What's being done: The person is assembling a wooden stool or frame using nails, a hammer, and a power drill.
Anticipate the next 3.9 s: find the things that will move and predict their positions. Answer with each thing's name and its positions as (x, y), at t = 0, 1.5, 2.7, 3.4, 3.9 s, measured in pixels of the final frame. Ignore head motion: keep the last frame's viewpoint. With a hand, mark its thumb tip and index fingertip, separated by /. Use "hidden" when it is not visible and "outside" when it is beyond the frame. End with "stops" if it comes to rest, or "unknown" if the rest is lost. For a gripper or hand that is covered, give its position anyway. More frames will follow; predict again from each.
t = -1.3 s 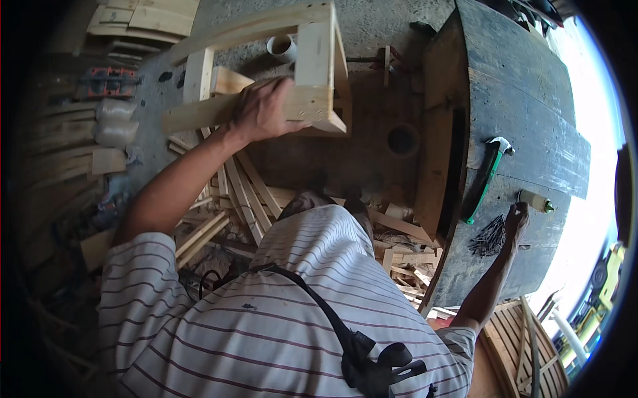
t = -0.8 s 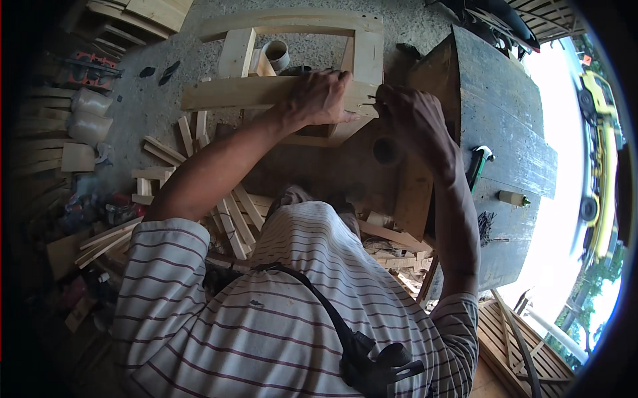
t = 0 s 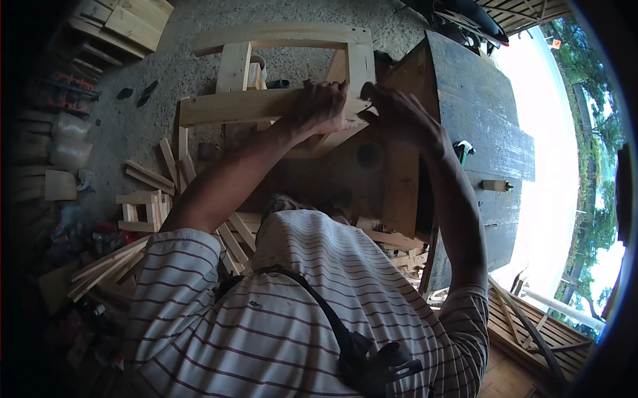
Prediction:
wooden stool frame: (284, 85) (317, 79) (333, 86) (323, 82) (316, 84)
green-handled claw hammer: (464, 156) (464, 156) (464, 156) (456, 158) (403, 127)
pair of dark nails: (363, 107) (342, 101) (325, 102) (340, 111) (341, 109)
left hand: (353, 125)/(338, 95) (339, 123)/(331, 91) (331, 124)/(324, 93) (339, 124)/(332, 93) (339, 124)/(333, 93)
right hand: (376, 105)/(373, 97) (329, 124)/(366, 117) (369, 141)/(398, 136) (449, 167)/(455, 165) (393, 135)/(384, 123)

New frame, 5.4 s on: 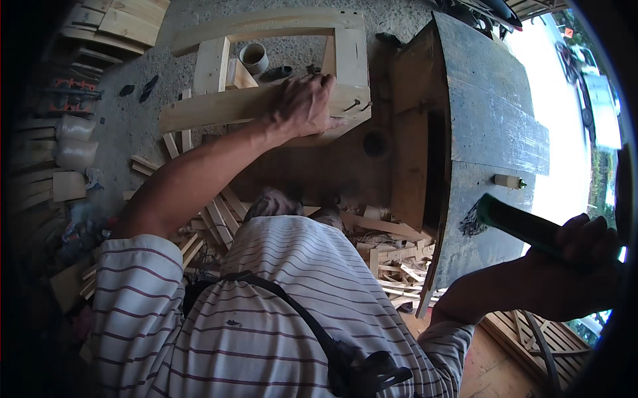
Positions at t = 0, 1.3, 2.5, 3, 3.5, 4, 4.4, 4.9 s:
wooden stool frame: (274, 75) (275, 81) (277, 78) (278, 78) (279, 76) (294, 75) (302, 71) (278, 75)
green-handled claw hammer: (553, 239) (436, 150) (418, 152) (406, 147) (413, 142) (477, 173) (401, 169) (433, 167)
pair of dark nails: (359, 105) (359, 106) (359, 104) (357, 102) (357, 101) (340, 100) (329, 100) (348, 100)
left hand: (340, 122)/(326, 86) (341, 122)/(329, 81) (344, 116)/(331, 76) (345, 116)/(332, 79) (342, 116)/(328, 80) (335, 118)/(322, 81) (332, 116)/(321, 82) (326, 114)/(323, 80)
right hand: (582, 233)/(591, 207) (458, 169)/(466, 145) (427, 172)/(433, 149) (427, 167)/(436, 140) (446, 168)/(448, 141) (476, 169)/(473, 160) (383, 164)/(381, 150) (426, 162)/(431, 139)

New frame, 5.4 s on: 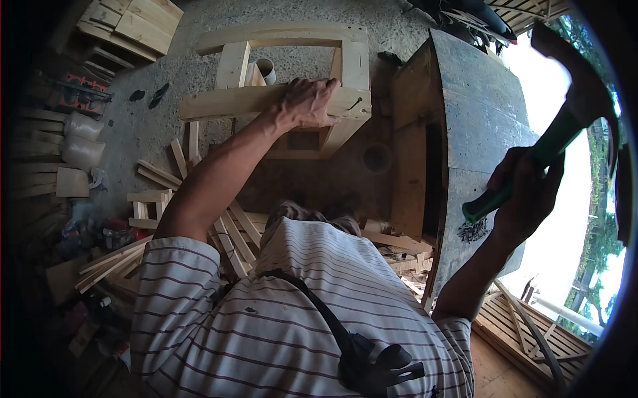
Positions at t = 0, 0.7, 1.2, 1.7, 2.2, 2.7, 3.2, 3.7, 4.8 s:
green-handled claw hammer: (546, 147) (372, 170) (504, 144) (552, 191) (550, 197) (576, 215) (571, 177) (476, 123) (435, 150)
right hand: (517, 156)/(526, 137) (383, 180)/(381, 168) (486, 169)/(497, 139) (526, 171)/(524, 140) (564, 188)/(555, 173) (575, 208)/(559, 181) (554, 188)/(535, 163) (466, 150)/(474, 129) (428, 171)/(434, 147)

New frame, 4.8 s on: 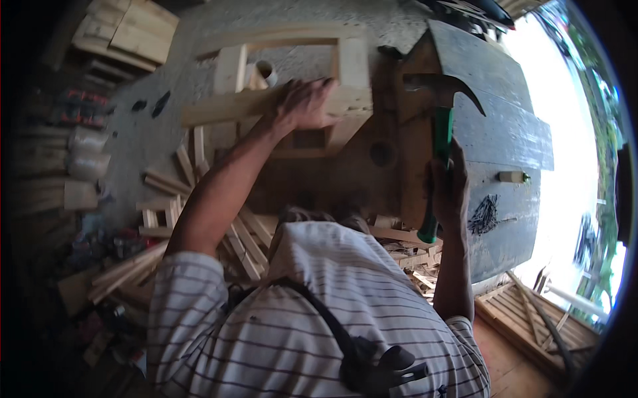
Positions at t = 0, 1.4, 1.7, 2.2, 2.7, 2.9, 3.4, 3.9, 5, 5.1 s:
wooden stool frame: (284, 88) (325, 95) (325, 97) (323, 96) (324, 96) (323, 96) (325, 97) (325, 96) (309, 75) (308, 76)
green-handled claw hammer: (441, 144) (472, 178) stops
left hand: (339, 119)/(334, 89) (292, 115)/(287, 79) (293, 116)/(287, 80) (292, 115)/(285, 78) (293, 115)/(286, 78) (293, 116)/(285, 78) (294, 116)/(287, 77) (294, 116)/(287, 78) (314, 111)/(292, 72) (308, 104)/(282, 69)
right hand: (434, 166)/(439, 141) (469, 222)/(468, 225) (469, 222)/(468, 225) (475, 236)/(474, 235) (471, 232)/(468, 236) (475, 239)/(472, 241) (469, 226)/(469, 229) (475, 230)/(472, 229) (488, 193)/(485, 188) (491, 186)/(488, 179)

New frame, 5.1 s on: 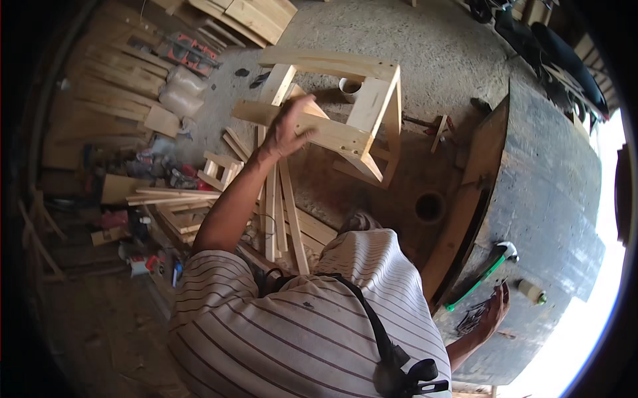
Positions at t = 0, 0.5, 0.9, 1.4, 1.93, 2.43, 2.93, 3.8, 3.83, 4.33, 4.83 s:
wooden stool frame: (331, 107) (330, 107) (327, 110) (325, 118) (323, 114) (328, 112) (327, 112) (327, 119) (325, 119) (325, 120) (319, 125)
green-handled claw hammer: (484, 275) (484, 275) (484, 275) (484, 275) (484, 275) (484, 275) (484, 275) (484, 275) (484, 275) (489, 280) (482, 254)
second pair of dark nails: hidden hidden hidden (280, 85) (272, 91) (278, 90) (280, 85) (273, 89) (273, 89) (270, 91) (263, 95)
left hand: (322, 132)/(309, 96) (302, 108)/(273, 88) (299, 105)/(273, 94) (296, 107)/(271, 100) (292, 104)/(271, 98) (297, 106)/(273, 100) (295, 105)/(272, 99) (284, 112)/(265, 100) (283, 111)/(264, 99) (284, 107)/(263, 94) (281, 105)/(263, 94)
right hand: (501, 289)/(505, 280) (501, 153)/(509, 136) (381, 82)/(371, 65) (278, 78)/(278, 75) (274, 88)/(275, 88) (289, 68)/(283, 69) (282, 77)/(285, 78) (276, 94)/(272, 78) (288, 88)/(285, 69) (487, 272)/(498, 274) (481, 243)/(492, 240)

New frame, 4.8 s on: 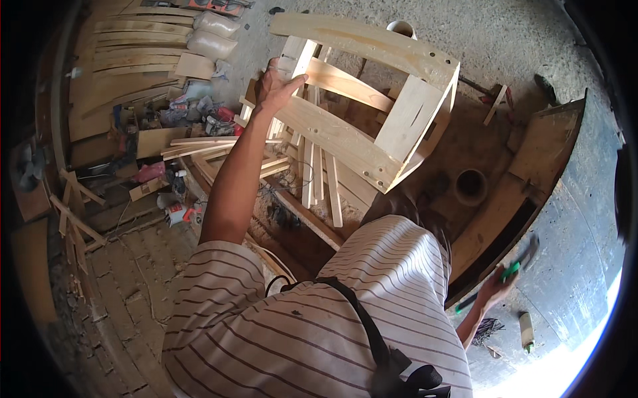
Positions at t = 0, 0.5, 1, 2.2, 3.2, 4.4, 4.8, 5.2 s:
wooden stool frame: (354, 99) (359, 96) (367, 108) (361, 100) (340, 98) (345, 89) stops
green-handled claw hammer: (498, 281) (433, 151) (361, 73) (410, 135) (168, 150) (116, 137) (132, 153) (233, 77)
second pair of dark nails: (283, 64) (288, 63) hidden (299, 56) (313, 54) (312, 55) (297, 60) (320, 50)
left hand: (305, 77)/(284, 60) (308, 80)/(285, 61) (307, 79)/(279, 57) (316, 77)/(290, 59) (325, 73)/(299, 54) (324, 74)/(300, 60) (279, 77)/(262, 69) (340, 89)/(329, 84)
right hand: (503, 265)/(515, 265) (428, 142)/(428, 132) (363, 78)/(361, 62) (432, 135)/(428, 120) (305, 52)/(282, 31) (224, 11)/outside (319, 11)/outside (431, 7)/outside

